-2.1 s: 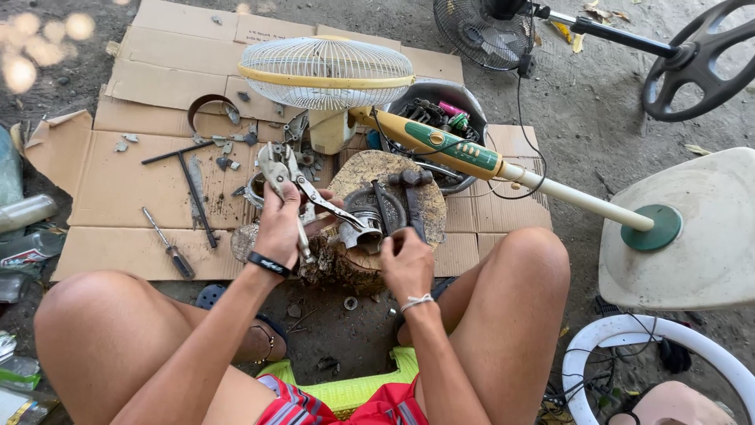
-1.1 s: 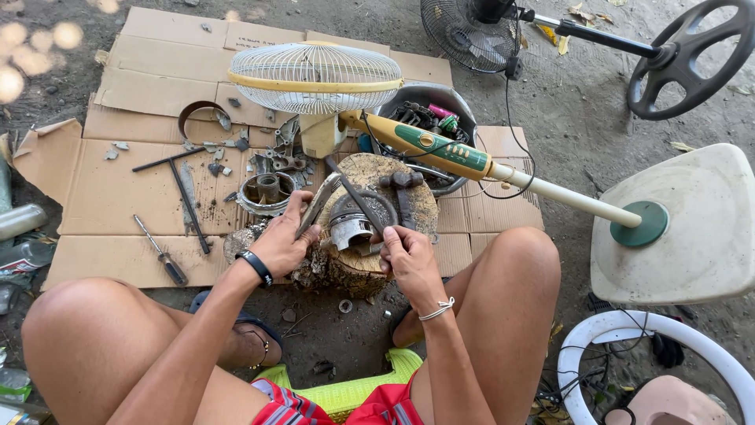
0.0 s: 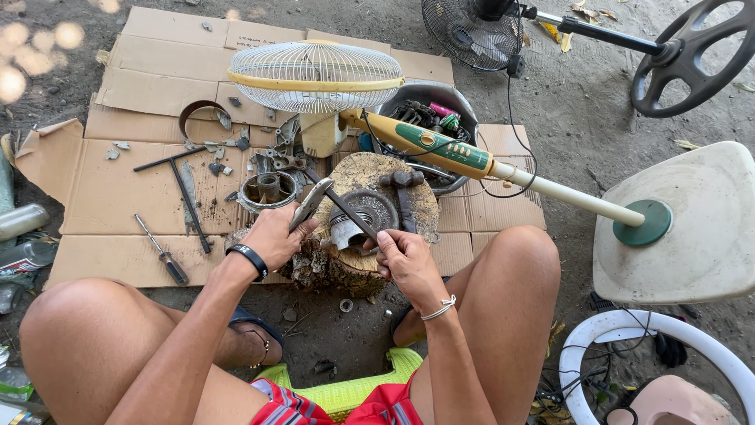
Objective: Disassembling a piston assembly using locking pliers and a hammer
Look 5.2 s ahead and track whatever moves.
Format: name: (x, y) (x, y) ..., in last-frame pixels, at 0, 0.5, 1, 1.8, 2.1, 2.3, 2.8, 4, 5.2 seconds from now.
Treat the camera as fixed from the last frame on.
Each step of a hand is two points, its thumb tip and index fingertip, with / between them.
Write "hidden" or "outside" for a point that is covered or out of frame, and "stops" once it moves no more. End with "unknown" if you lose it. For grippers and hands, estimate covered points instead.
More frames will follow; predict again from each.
silver locking pliers: (307, 209) (309, 210) (310, 215) (309, 213) (308, 214) (308, 214) (307, 214) (287, 207) (303, 218)
dark steel punch rod: (347, 210) (346, 206) (346, 212) (344, 214) (343, 216) (343, 216) (343, 210) (330, 175) (334, 180)
left hand: (320, 220)/(304, 227) (322, 228)/(304, 213) (331, 237)/(307, 248) (330, 231)/(308, 242) (329, 230)/(304, 242) (329, 231)/(307, 242) (320, 228)/(304, 242) (302, 196)/(317, 222) (318, 202)/(334, 241)
right hand: (382, 231)/(365, 249) (382, 230)/(365, 248) (383, 234)/(368, 255) (383, 235)/(368, 253) (383, 235)/(368, 255) (383, 235)/(368, 255) (383, 234)/(367, 253) (303, 291)/(323, 240) (331, 251)/(354, 223)

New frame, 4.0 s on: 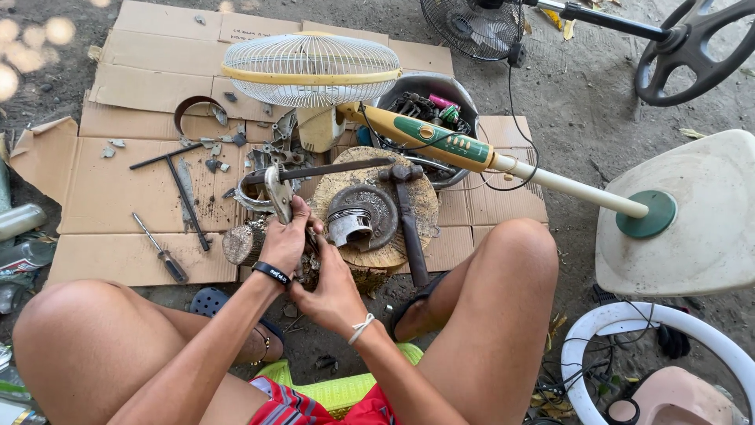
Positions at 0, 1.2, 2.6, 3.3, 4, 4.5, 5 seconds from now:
silver locking pliers: (282, 203) (298, 213) (296, 216) (288, 212) (259, 199) (260, 204) (254, 201)
dark steel punch rod: (324, 170) (328, 174) (378, 195) (373, 218) (365, 220) stops
left hand: (297, 191)/(313, 218) (313, 197)/(331, 236) (318, 234)/(323, 216) (308, 230)/(311, 210) (287, 206)/(282, 193) (287, 206)/(280, 196) (278, 199)/(276, 193)
right hand: (299, 288)/(319, 236) (326, 247)/(350, 218) (404, 202)/(395, 196) (396, 237)/(387, 246) (309, 245)/(287, 278) (287, 267)/(306, 263) (383, 216)/(401, 211)

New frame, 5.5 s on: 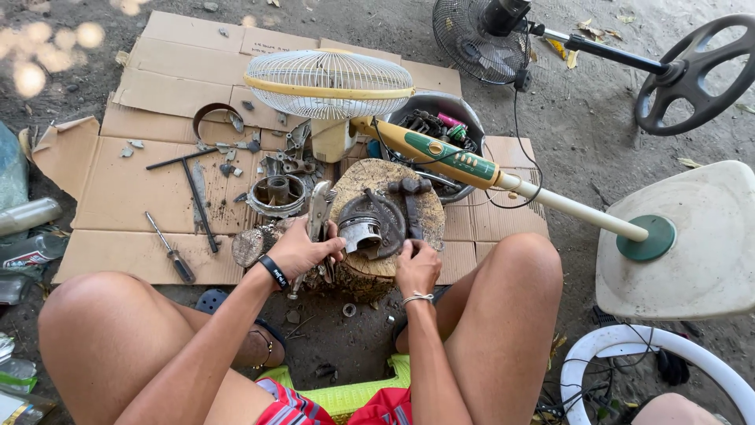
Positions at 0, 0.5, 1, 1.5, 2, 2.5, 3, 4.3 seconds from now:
silver locking pliers: (319, 220) (328, 224) (323, 219) (322, 220) (323, 219) (320, 217) (318, 217) (295, 218)
dark steel punch rod: (390, 221) (370, 206) (366, 210) (371, 210) (374, 210) (372, 209) (374, 210) (338, 185)
left hand: (345, 242)/(337, 238) (346, 251)/(335, 248) (340, 244)/(333, 247) (334, 240)/(327, 252) (342, 223)/(328, 256) (341, 215)/(328, 253) (338, 222)/(314, 249) (316, 203)/(327, 245)
right hand: (409, 246)/(406, 246) (407, 228)/(394, 230) (403, 230)/(392, 234) (408, 229)/(398, 231) (411, 230)/(401, 232) (406, 232)/(396, 232) (406, 233)/(397, 234) (314, 285)/(324, 256)

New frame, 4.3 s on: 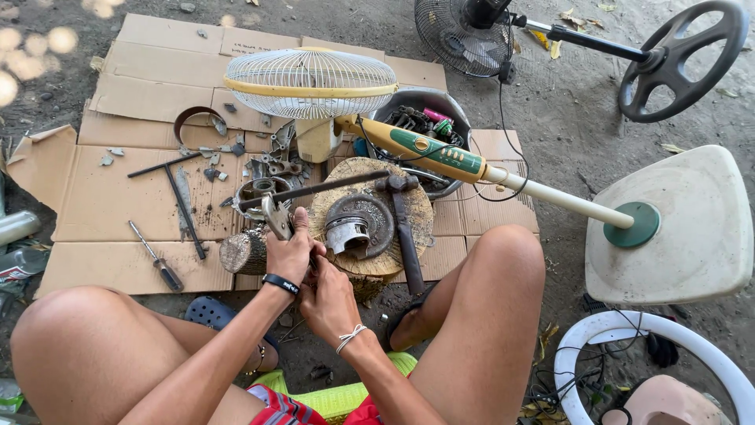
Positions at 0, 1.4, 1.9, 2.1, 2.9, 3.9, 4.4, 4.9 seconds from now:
silver locking pliers: (280, 223) (344, 232) (309, 212) (305, 211) (298, 214) (288, 208) (298, 220) (314, 229)
dark steel punch rod: (316, 189) (347, 204) (322, 172) (323, 173) (331, 195) (321, 195) (327, 206) (340, 212)
left hand: (300, 207)/(313, 249) (360, 255)/(347, 244) (302, 214)/(307, 206) (300, 213)/(306, 208) (290, 250)/(297, 218) (278, 245)/(285, 214) (287, 250)/(293, 221) (293, 260)/(305, 226)
right hand: (302, 290)/(311, 260) (321, 270)/(318, 281) (342, 251)/(353, 240) (377, 232)/(385, 221) (402, 240)/(419, 228) (373, 237)/(371, 243) (353, 243)/(349, 253) (356, 242)/(355, 250)

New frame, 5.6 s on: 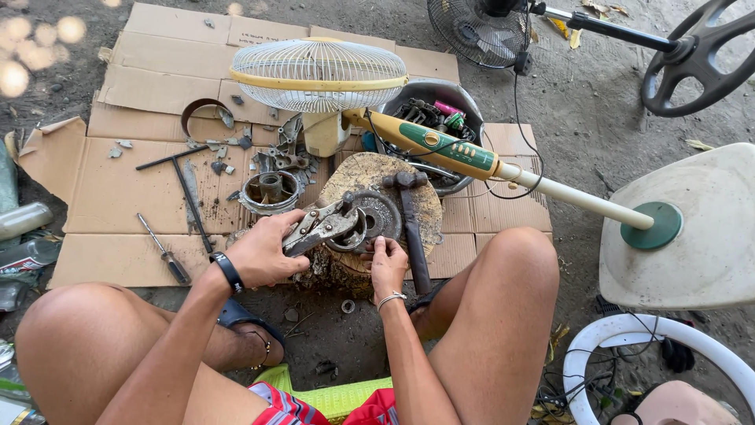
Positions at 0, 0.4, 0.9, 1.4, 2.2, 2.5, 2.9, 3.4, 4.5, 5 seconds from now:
silver locking pliers: (320, 228) (312, 224) (313, 214) (304, 213) (306, 216) (303, 218) (303, 215) (320, 215) (341, 220) (347, 216)
dark steel punch rod: (348, 209) (338, 207) (340, 200) (333, 201) (336, 203) (333, 202) (333, 201) (354, 198) (366, 206) (370, 203)
aluminium piston: (347, 233) (347, 230) (344, 230) (347, 229) (349, 227) (349, 227) (362, 229) (356, 192) (363, 197) (366, 195)
left hand: (296, 258)/(309, 227) (311, 237)/(291, 217) (303, 238)/(295, 214) (295, 233)/(285, 217) (289, 240)/(288, 216) (290, 240)/(285, 217) (290, 237)/(286, 217) (301, 236)/(302, 214) (323, 232)/(317, 218) (323, 237)/(317, 221)
right hand: (381, 238)/(371, 241) (374, 242)/(370, 244) (374, 243)/(371, 243) (369, 241)/(368, 241) (355, 238)/(359, 245) (355, 237)/(358, 242) (371, 226)/(373, 229) (370, 199)/(377, 198) (377, 202)/(377, 201) (382, 203)/(383, 203)

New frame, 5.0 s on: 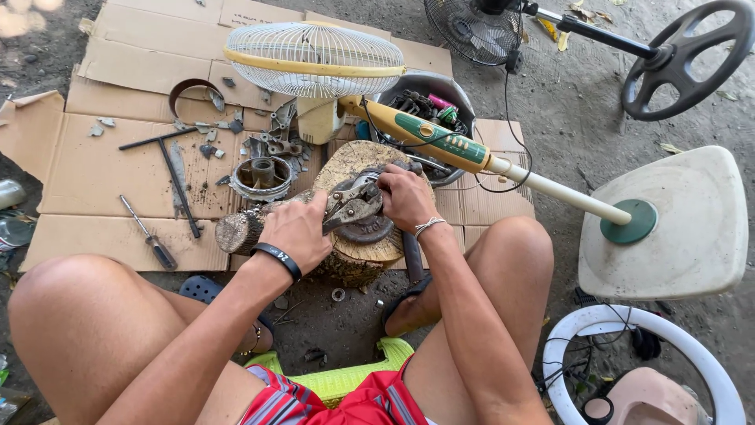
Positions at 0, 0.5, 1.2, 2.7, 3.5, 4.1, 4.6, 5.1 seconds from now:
silver locking pliers: (349, 204) (351, 200) (353, 198) (362, 201) (366, 204) (369, 198) (377, 204) (376, 203)
dark steel punch rod: (373, 192) (381, 185) (382, 180) (384, 185) (388, 183) (391, 179) (399, 195) (394, 191)
ball-peen hammer: (410, 240) (410, 240) (410, 240) (448, 169) (449, 209) (599, 155) (477, 215) (450, 226)
left hand: (325, 225)/(319, 209) (321, 228)/(315, 207) (319, 225)/(317, 209) (338, 236)/(325, 211) (337, 215)/(331, 210) (342, 213)/(335, 206) (352, 224)/(343, 210) (343, 219)/(339, 213)
right hand: (382, 193)/(383, 193) (383, 191)/(381, 189) (387, 190)/(385, 190) (432, 222)/(432, 235) (448, 283)/(461, 254) (511, 288)/(549, 253) (466, 292)/(471, 278) (448, 291)/(456, 281)

